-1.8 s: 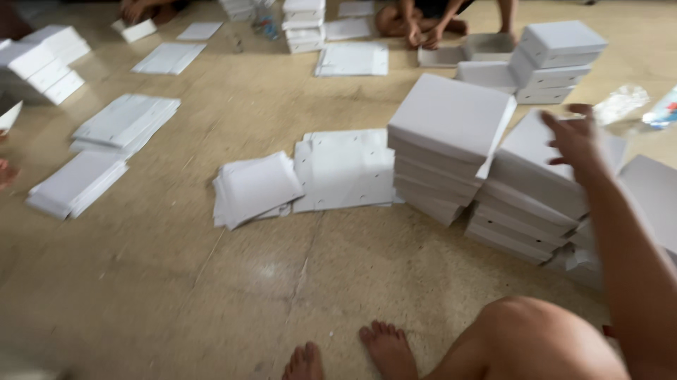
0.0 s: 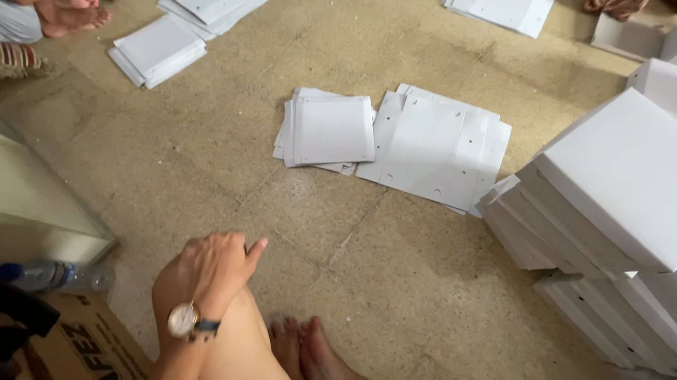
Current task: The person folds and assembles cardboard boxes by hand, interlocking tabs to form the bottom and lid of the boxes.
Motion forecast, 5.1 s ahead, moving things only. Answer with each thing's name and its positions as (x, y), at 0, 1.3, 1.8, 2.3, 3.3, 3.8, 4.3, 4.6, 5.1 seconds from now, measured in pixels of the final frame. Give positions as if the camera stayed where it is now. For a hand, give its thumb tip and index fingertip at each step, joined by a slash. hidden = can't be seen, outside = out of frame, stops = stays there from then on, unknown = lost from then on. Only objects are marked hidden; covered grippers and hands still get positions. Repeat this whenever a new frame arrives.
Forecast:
square white-and-grey cardboard box lid: (333, 130) (333, 130) (336, 129) (357, 111) (405, 259) (403, 252) (400, 250) (402, 252) (397, 250)
right hand: (317, 319)/(288, 320) (343, 147)/(375, 153) (354, 152)/(373, 148) (375, 120)/(381, 120) (437, 317)/(459, 303) (435, 302)/(454, 292) (436, 296)/(444, 298) (437, 299)/(442, 299) (423, 297)/(436, 282)

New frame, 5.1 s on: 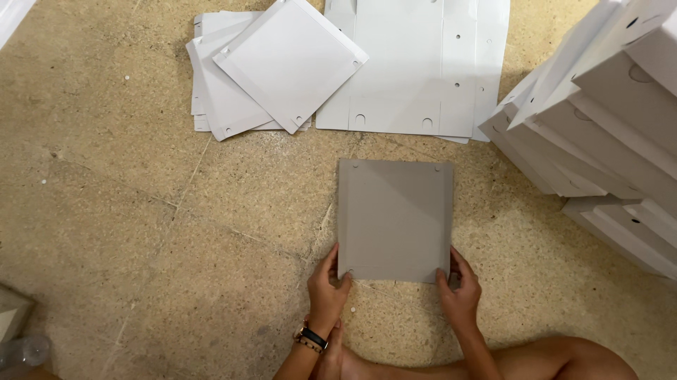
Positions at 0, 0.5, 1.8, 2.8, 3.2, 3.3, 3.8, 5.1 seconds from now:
square white-and-grey cardboard box lid: (395, 220) (395, 218) (403, 215) (416, 219) (407, 214) (409, 216) (402, 218) (349, 226)
left hand: (349, 274)/(336, 245) (352, 274)/(345, 247) (354, 281)/(350, 246) (382, 285)/(377, 283) (385, 297)/(379, 294) (385, 300)/(382, 294) (384, 308)/(388, 300) (385, 305)/(390, 299)
right hand: (440, 270)/(453, 247) (433, 269)/(447, 243) (441, 269)/(468, 244) (389, 291)/(395, 277) (390, 296)/(401, 276) (394, 297)/(405, 278) (390, 305)/(397, 290) (385, 298)/(392, 280)

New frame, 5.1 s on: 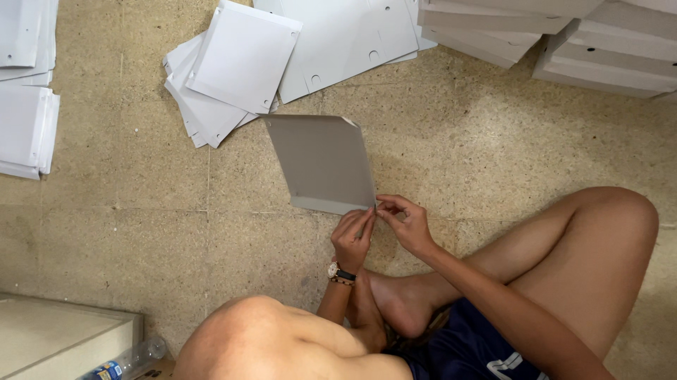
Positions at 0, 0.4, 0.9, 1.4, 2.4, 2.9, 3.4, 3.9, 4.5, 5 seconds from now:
square white-and-grey cardboard box lid: (323, 164) (338, 157) (334, 156) (334, 156) (335, 158) (333, 160) (334, 159) (345, 170) (336, 190) (332, 185)
left hand: (372, 214)/(372, 206) (372, 213)/(370, 204) (372, 212)/(370, 203) (373, 212)/(371, 204) (375, 215)/(373, 206) (371, 213)/(373, 206) (376, 215)/(373, 209) (360, 234)/(365, 222) (353, 243)/(362, 237) (378, 234)/(378, 231)
right hand: (377, 212)/(377, 195) (382, 209)/(385, 195) (379, 209)/(384, 197) (379, 209)/(383, 199) (380, 213)/(389, 202) (378, 217)/(382, 201) (380, 215)/(381, 199) (401, 205)/(409, 190) (386, 234)/(390, 232) (392, 226)/(392, 232)

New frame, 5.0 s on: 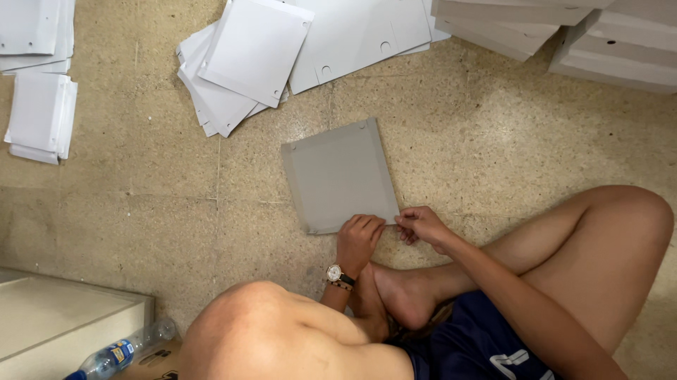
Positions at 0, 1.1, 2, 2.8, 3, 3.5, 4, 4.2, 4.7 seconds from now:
square white-and-grey cardboard box lid: (340, 177) (331, 190) (330, 183) (332, 183) (333, 183) (336, 180) (343, 167) (339, 169) (336, 184)
left hand: (384, 226)/(384, 223) (388, 227)/(388, 226) (383, 195)/(385, 192) (385, 202)/(386, 196) (386, 202)/(389, 196) (387, 205)/(393, 198) (392, 210)/(399, 199) (394, 211)/(400, 201) (390, 206)/(393, 202)
right hand: (398, 220)/(397, 225) (394, 214)/(394, 217) (390, 210)/(393, 201) (393, 202)/(392, 203) (393, 202)/(392, 203) (395, 202)/(394, 202) (404, 207)/(401, 200) (401, 211)/(399, 201) (397, 204)/(397, 204)

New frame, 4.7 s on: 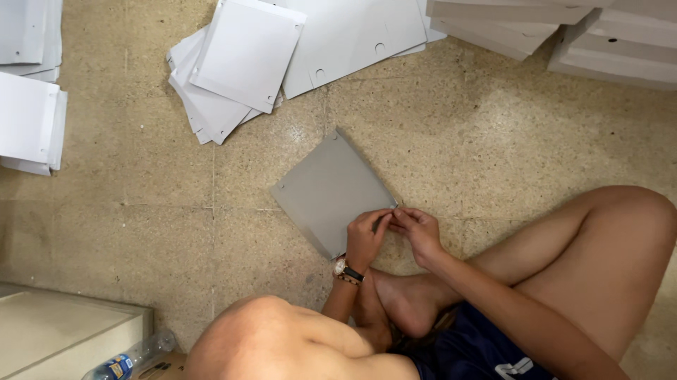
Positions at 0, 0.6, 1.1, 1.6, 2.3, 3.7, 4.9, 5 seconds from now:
square white-and-grey cardboard box lid: (333, 192) (330, 194) (330, 185) (337, 199) (344, 183) (352, 183) (334, 182) (334, 182)
left hand: (389, 214)/(392, 210) (387, 213)/(390, 210) (387, 222)/(390, 220) (333, 244)/(332, 228) (360, 248)/(361, 237) (382, 231)/(381, 230) (377, 224)/(374, 225) (377, 224)/(374, 224)
right hand: (396, 211)/(396, 211) (396, 212)/(392, 210) (396, 219)/(386, 220) (417, 207)/(413, 207) (397, 228)/(394, 225) (395, 226)/(397, 218) (385, 220)/(392, 213) (385, 219)/(393, 212)

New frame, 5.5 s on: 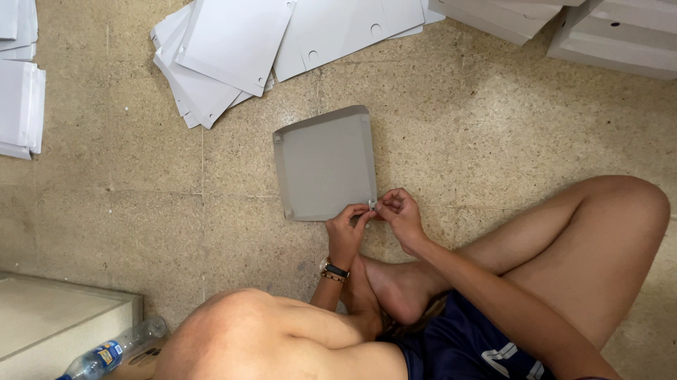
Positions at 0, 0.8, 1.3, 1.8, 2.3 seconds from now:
square white-and-grey cardboard box lid: (325, 165) (325, 160) (323, 168) (337, 156) (341, 161)
left hand: (374, 211)/(369, 208) (375, 204)/(373, 206) (379, 211)/(373, 209) (327, 222)/(332, 219) (354, 224)/(351, 209)
right hand: (377, 205)/(385, 198) (378, 204)/(386, 194) (386, 209)/(384, 196) (401, 187)/(403, 184) (404, 186)/(406, 185)

